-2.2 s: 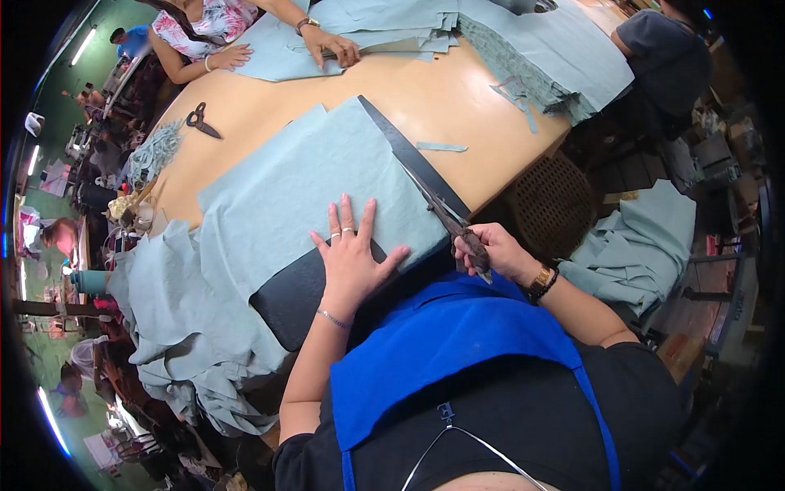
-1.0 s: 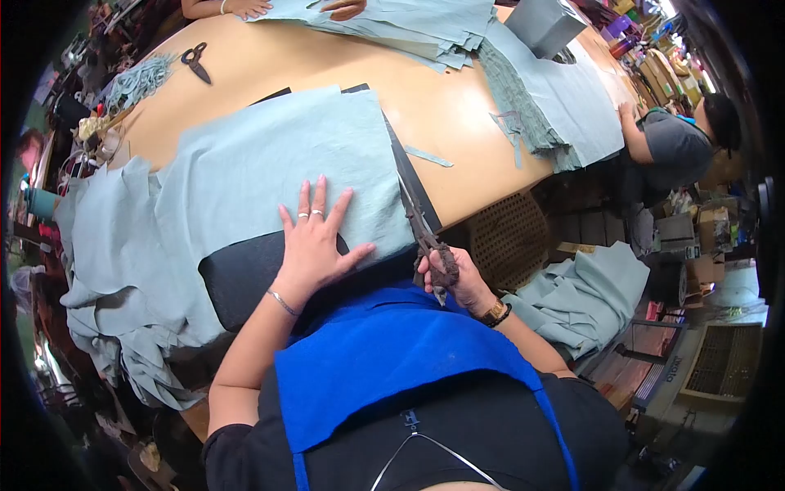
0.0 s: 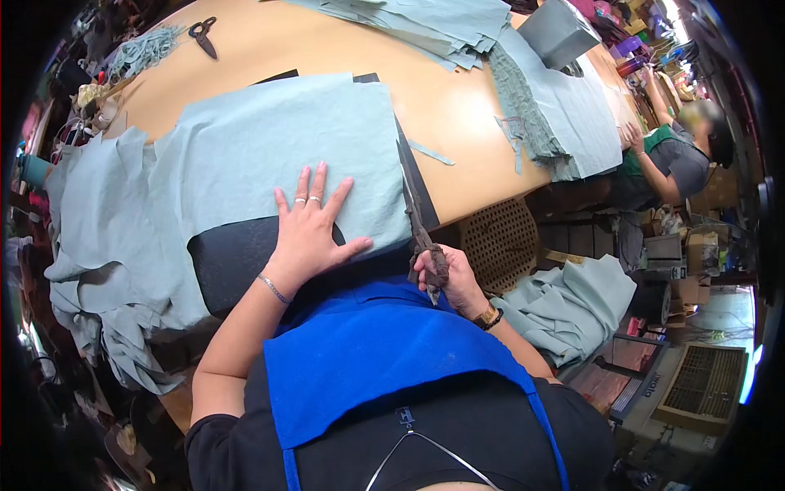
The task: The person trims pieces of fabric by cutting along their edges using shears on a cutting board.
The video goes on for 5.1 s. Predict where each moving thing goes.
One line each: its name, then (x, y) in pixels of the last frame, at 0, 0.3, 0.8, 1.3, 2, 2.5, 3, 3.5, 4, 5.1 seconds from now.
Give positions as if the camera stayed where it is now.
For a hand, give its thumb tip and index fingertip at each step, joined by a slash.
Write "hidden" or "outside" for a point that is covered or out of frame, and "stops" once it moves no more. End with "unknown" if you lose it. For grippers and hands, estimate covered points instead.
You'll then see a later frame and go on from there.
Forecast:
large shears with wrapped handles: (420, 233) (421, 232) (421, 226) (424, 221) (424, 223) (427, 219) (428, 214) (427, 209) (481, 160) (514, 133)
pale green fabric piece with notched corner: hidden hidden hidden hidden hidden (296, 158) (296, 167) (200, 189) (110, 236) (110, 236)
right hand: (422, 257)/(417, 263) (423, 260)/(418, 265) (423, 252)/(418, 256) (428, 238)/(421, 252) (428, 240)/(419, 254) (432, 231)/(422, 248) (435, 228)/(426, 246) (436, 229)/(423, 243) (474, 186)/(475, 193) (495, 275)/(504, 274)

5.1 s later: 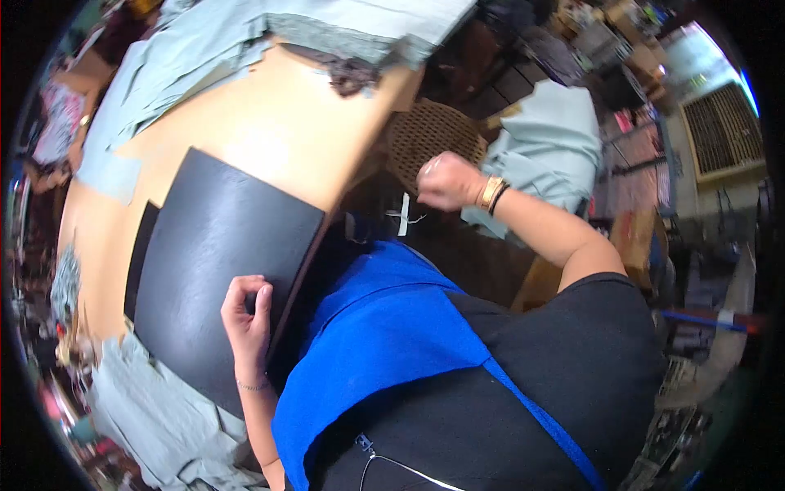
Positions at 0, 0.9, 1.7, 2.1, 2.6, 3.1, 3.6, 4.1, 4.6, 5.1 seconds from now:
pale green U-shaped fabric piece: (546, 153) (533, 158) (189, 239) (190, 259) (192, 273) (210, 278) (129, 335) (152, 348) (233, 278) (227, 244)
left hand: (268, 287)/(265, 288) (382, 253)/(378, 240) (191, 391)/(188, 370) (169, 297)/(157, 292) (202, 373)/(196, 362) (188, 324)/(187, 314) (135, 404)/(132, 392) (193, 389)/(191, 383) (220, 340)/(201, 322) (167, 218)/(176, 195)
right hand: (425, 199)/(433, 191) (568, 137)/(569, 134) (257, 285)/(249, 290) (256, 313)/(256, 288) (227, 212)/(221, 209) (239, 217)/(239, 212) (242, 190)/(240, 187) (235, 299)/(217, 270) (241, 235)/(238, 212) (246, 244)/(237, 217)

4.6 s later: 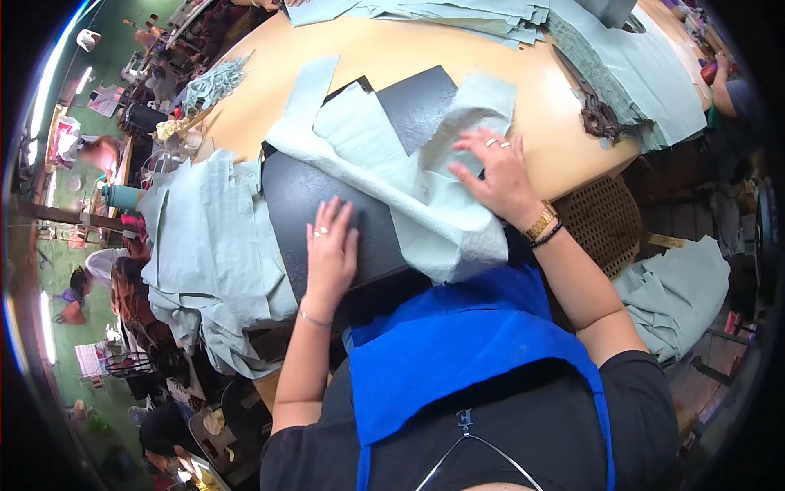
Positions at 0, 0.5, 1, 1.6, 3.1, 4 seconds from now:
large shears with wrapped handles: (591, 106) (591, 106) (591, 106) (585, 102) (478, 241) (477, 234)
pale green U-shaped fabric piece: (411, 196) (419, 166) (338, 202) (348, 208) (353, 183) (348, 178)
left hand: (354, 234)/(350, 207) (376, 104)/(395, 92) (242, 211)/(237, 205) (223, 240)/(222, 222) (409, 179)/(381, 129) (415, 188)/(386, 133)
right hand: (455, 171)/(463, 151) (449, 181)/(458, 155) (428, 160)/(436, 120) (580, 123)/(587, 107) (497, 253)/(493, 269) (490, 253)/(490, 265)

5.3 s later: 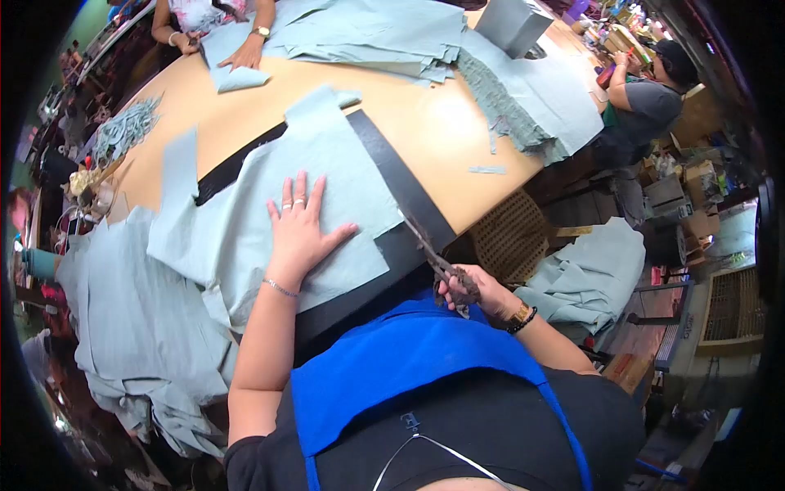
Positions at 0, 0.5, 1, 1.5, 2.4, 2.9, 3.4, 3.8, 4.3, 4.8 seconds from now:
large shears with wrapped handles: (437, 263) (433, 253) (434, 254) (430, 252) (431, 257) (426, 249) (424, 246) (431, 250) stops
pale green U-shaped fabric piece: (282, 227) (282, 225) (279, 227) (276, 228) hidden hidden (282, 240) (284, 249) (287, 261) (290, 267)
left hand: (353, 228)/(318, 178) (342, 217)/(316, 177) unknown
right hand: (448, 281)/(445, 291) (446, 271)/(440, 284) (448, 277)/(446, 286) (442, 276)/(440, 285) (438, 280)/(436, 285) (435, 267)/(437, 280) (431, 262)/(431, 274) (436, 265)/(435, 276) stops

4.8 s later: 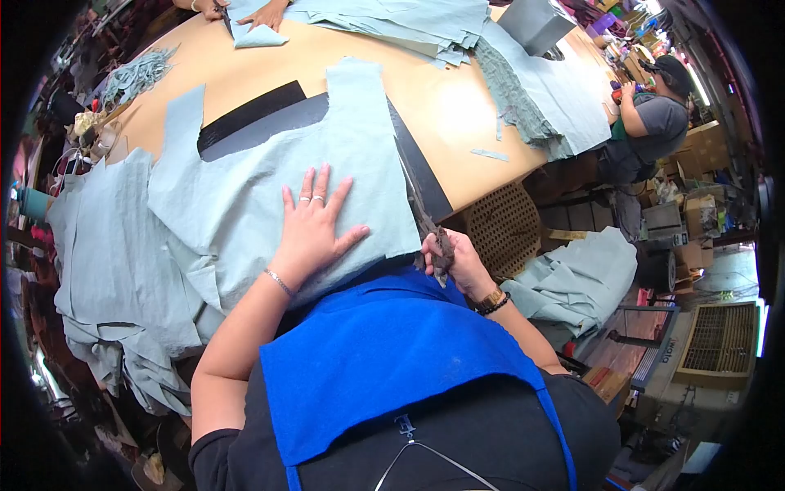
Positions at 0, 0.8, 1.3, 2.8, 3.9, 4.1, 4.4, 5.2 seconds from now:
large shears with wrapped handles: (426, 223) (423, 221) (423, 218) (426, 210) (419, 202) (420, 204) (420, 197) (416, 191)
pale green U-shaped fabric piece: (282, 219) (286, 229) hidden (310, 248) hidden hidden hidden (270, 230)
right hand: (427, 239)/(423, 247) (425, 242)/(419, 243) (427, 226)/(421, 243) (427, 228)/(423, 237) (424, 213)/(422, 231) (425, 218)/(423, 231) (425, 206)/(425, 225) (421, 201)/(420, 217)

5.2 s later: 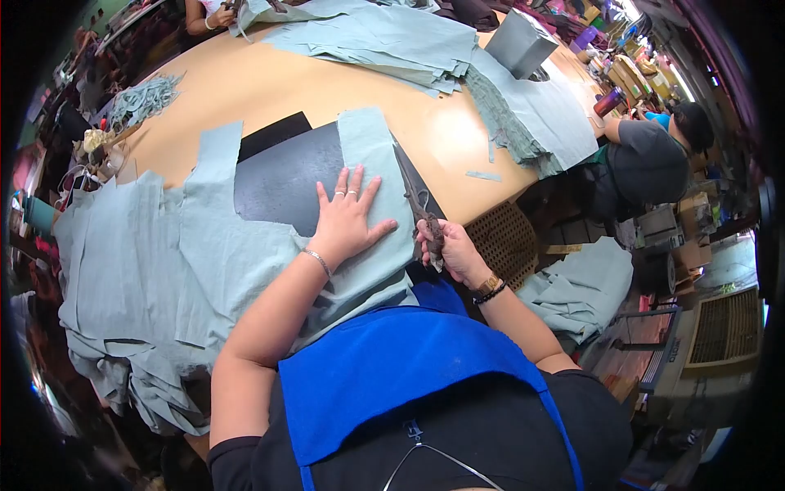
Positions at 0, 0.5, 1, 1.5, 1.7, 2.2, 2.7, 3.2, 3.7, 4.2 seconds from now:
large shears with wrapped handles: (418, 212) (416, 204) (413, 192) (411, 180) (411, 181) (416, 172) (485, 179) (449, 232) (444, 247) (433, 248)
pale green U-shaped fabric piece: (282, 252) (283, 254) (283, 256) (284, 258) (282, 257) (278, 253) (305, 228) (247, 245) (227, 235) (222, 238)
right hand: (423, 221)/(422, 237) (420, 211)/(419, 229) (416, 196)/(416, 217) (410, 186)/(413, 205) (410, 188)/(412, 207) (417, 174)/(413, 189) (487, 189)/(474, 198) (455, 256)/(453, 262) (471, 259)/(457, 282) (444, 268)/(443, 277)

